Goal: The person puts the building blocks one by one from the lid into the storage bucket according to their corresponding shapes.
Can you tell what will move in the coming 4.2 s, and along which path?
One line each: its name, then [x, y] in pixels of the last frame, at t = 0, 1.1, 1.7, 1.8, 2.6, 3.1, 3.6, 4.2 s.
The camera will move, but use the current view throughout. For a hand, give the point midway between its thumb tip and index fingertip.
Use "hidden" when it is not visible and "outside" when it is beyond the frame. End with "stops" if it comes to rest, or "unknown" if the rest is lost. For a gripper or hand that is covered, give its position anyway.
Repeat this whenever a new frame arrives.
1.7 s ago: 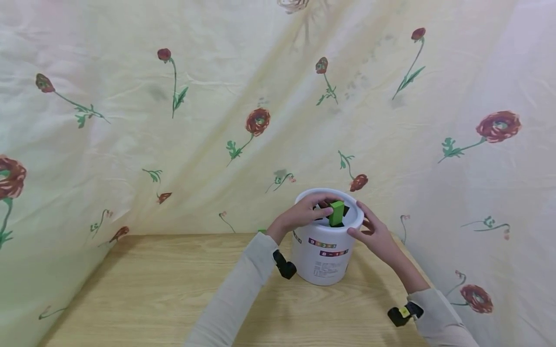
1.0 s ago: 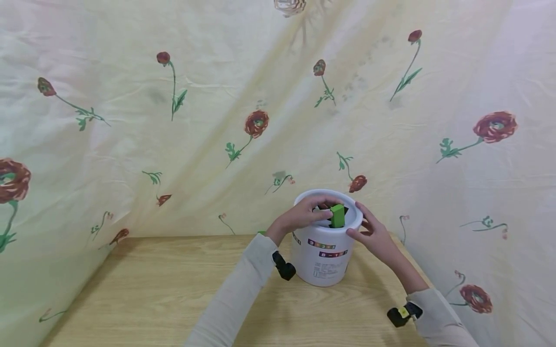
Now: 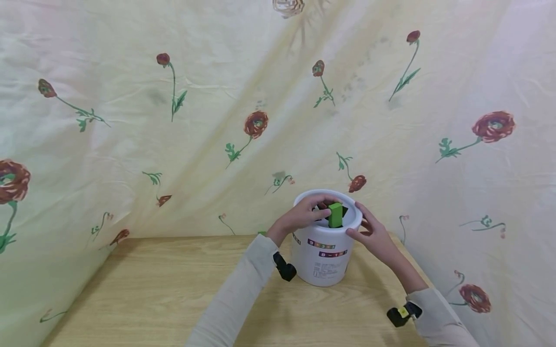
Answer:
left hand: [345, 207] [349, 208] [350, 209] [350, 209] [350, 211] [349, 208] [327, 201] [278, 220]

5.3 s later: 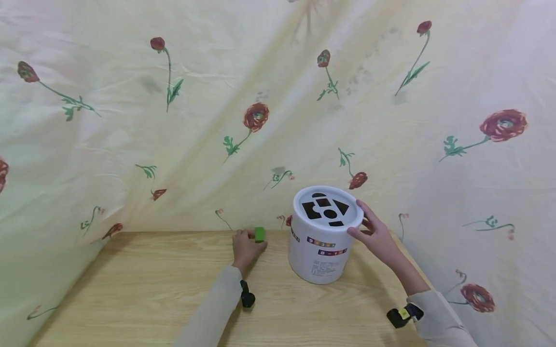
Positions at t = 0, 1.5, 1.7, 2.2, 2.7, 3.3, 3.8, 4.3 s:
green rectangular block: [260, 234] [253, 244] [252, 243] [255, 227] [279, 206] [320, 201] [328, 207] [337, 213]
left hand: [270, 240] [260, 242] [259, 240] [263, 221] [287, 200] [326, 194] [338, 200] [350, 207]

